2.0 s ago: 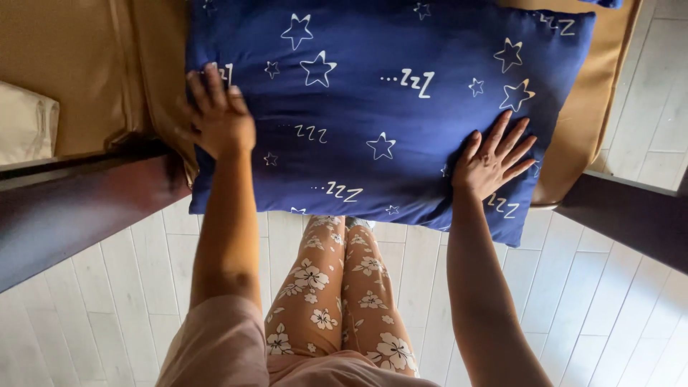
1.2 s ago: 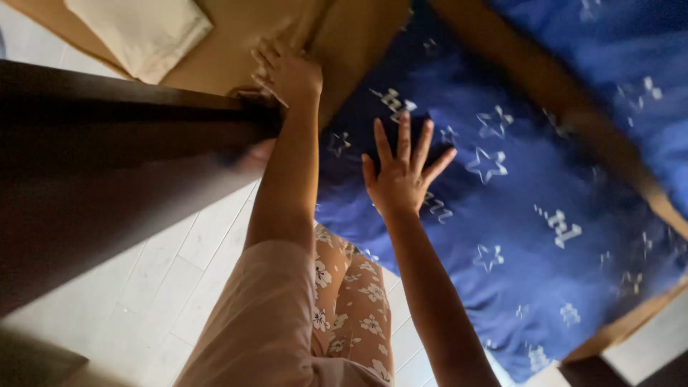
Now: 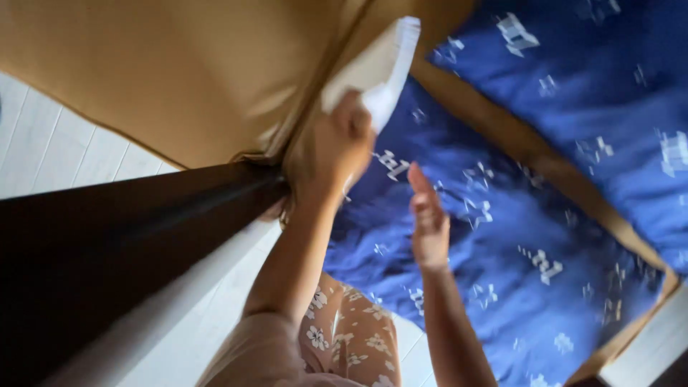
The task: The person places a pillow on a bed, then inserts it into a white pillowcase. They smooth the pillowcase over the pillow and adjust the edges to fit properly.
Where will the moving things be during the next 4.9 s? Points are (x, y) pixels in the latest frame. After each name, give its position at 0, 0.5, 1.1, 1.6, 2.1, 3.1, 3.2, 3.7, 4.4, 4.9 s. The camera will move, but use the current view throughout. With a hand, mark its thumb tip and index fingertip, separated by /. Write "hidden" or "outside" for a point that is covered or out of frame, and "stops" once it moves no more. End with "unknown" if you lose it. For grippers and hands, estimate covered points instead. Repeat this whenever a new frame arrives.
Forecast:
white pillowcase: (371, 81) (483, 263) (517, 291) (506, 266) (488, 256) (516, 287) (521, 290) (512, 288) (507, 282) (502, 273)
left hand: (363, 114)/(364, 102) (509, 299)/(504, 292) (465, 269)/(447, 267) (478, 203)/(470, 172) (515, 277)/(544, 262) (449, 210)/(449, 179) (449, 209)/(450, 179) (577, 368)/(577, 356) (556, 339)/(551, 335) (553, 339)/(545, 338)
right hand: (422, 197)/(417, 169) (527, 327)/(502, 287) (597, 385)/(582, 364) (630, 318)/(656, 311) (561, 293)/(596, 291) (564, 363)/(565, 354) (569, 365)/(565, 357) (569, 357)/(563, 354) (561, 363)/(572, 369) (560, 356)/(551, 346)

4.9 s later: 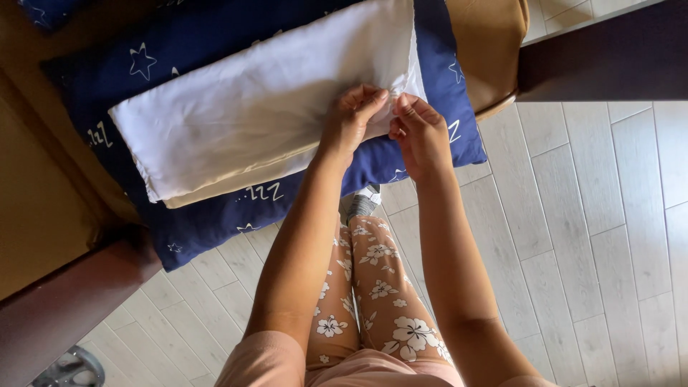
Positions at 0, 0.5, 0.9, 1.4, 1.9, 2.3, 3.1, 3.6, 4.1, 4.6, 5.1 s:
white pillowcase: (271, 105) (268, 108) (271, 105) (272, 112) (272, 112) (272, 112) (272, 112) (272, 112) (194, 14) (233, 112) (233, 112)
left hand: (383, 93)/(387, 100) (375, 96)/(380, 102) (385, 94)/(387, 98) (421, 67)/(404, 28) (203, 119)/(172, 95) (203, 123)/(171, 102) (387, 97)/(372, 64) (173, 135)/(122, 122) (47, 112)/(4, 92) (174, 180)/(156, 152) (321, 73)/(294, 37)
right hand: (402, 100)/(393, 101) (390, 100)/(388, 102) (445, 104)/(441, 104) (382, 72)/(396, 35) (376, 81)/(391, 39) (237, 142)/(214, 109) (366, 64)/(397, 25) (381, 54)/(428, 13) outside (417, 67)/(394, 51) (319, 57)/(321, 11)

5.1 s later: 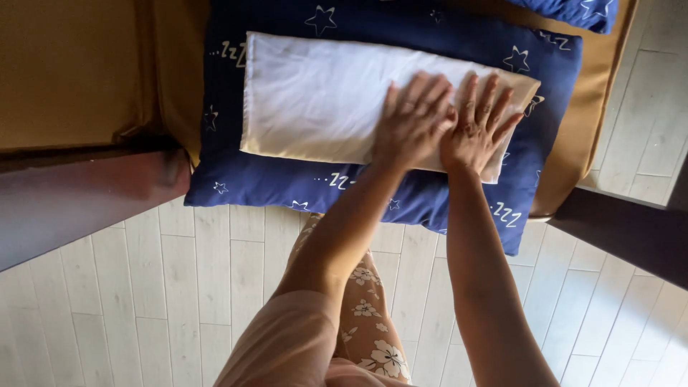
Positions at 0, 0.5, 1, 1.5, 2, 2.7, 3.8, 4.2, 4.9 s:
white pillowcase: (382, 105) (382, 105) (382, 105) (382, 105) (382, 105) (382, 105) (382, 105) (394, 110) (406, 76)
left hand: (448, 119)/(451, 81) (282, 89)/(266, 55) (281, 90)/(265, 57) (464, 124)/(458, 84) (382, 71)/(368, 35) (408, 91)/(402, 52) (289, 84)/(264, 49) (279, 64)/(238, 32) unknown
right hand: (451, 105)/(474, 74) (431, 110)/(455, 79) (437, 99)/(456, 67) (492, 99)/(519, 76) (492, 102)/(520, 79) (487, 102)/(515, 78) (374, 108)/(386, 72) (509, 95)/(551, 78) unknown

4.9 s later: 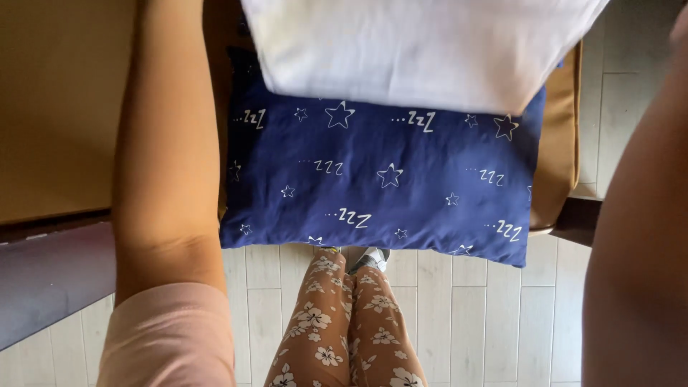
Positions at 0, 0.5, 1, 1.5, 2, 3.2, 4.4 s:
white pillowcase: (393, 114) (398, 91) (381, 133) stops

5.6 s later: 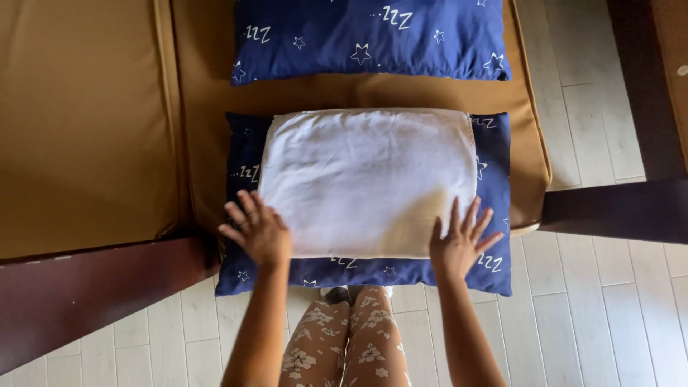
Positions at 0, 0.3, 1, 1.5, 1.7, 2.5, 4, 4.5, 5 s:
white pillowcase: (369, 181) (369, 181) (369, 181) (373, 175) (367, 172) (369, 214) (366, 184) stops
left hand: (284, 208)/(268, 189) (374, 224)/(373, 199) (287, 136)/(273, 128) (293, 129)/(274, 124) (285, 145)/(266, 129) (297, 314)/(298, 308) (296, 223)/(283, 203) (404, 179)/(404, 154) (409, 159)/(403, 132)
right hand: (435, 218)/(455, 196) (404, 207)/(421, 182) (462, 142)/(477, 128) (468, 134)/(474, 133) (481, 141)/(487, 139) (437, 296)/(439, 294) (436, 181)/(455, 163) (440, 185)/(460, 168) (437, 191)/(456, 172)

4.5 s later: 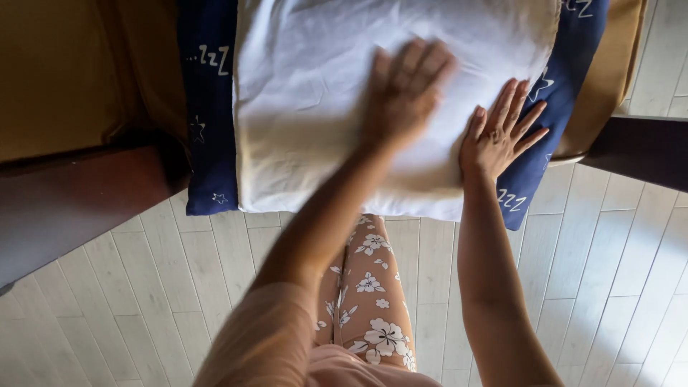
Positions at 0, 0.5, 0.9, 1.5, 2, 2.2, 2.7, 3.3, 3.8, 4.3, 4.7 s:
white pillowcase: (382, 91) (382, 91) (382, 91) (382, 91) (382, 91) (382, 91) (374, 105) (378, 110) (357, 108) (351, 107) (351, 107)
left hand: (433, 91)/(442, 52) (446, 59)/(446, 11) (425, 21)/outside (428, 23)/outside (453, 28)/outside (282, 22)/outside (256, 190)/(242, 175) (197, 14)/outside (248, 158)/(206, 115) (370, 133)/(365, 99) (251, 148)/(222, 127)
right hand: (482, 105)/(517, 80) (475, 112)/(508, 85) (474, 113)/(504, 89) (473, 117)/(505, 94) (468, 115)/(500, 91) (468, 114)/(500, 89) (467, 189)/(487, 176) (630, 7)/outside (464, 212)/(482, 185) (450, 132)/(470, 102) (320, 159)/(332, 123)

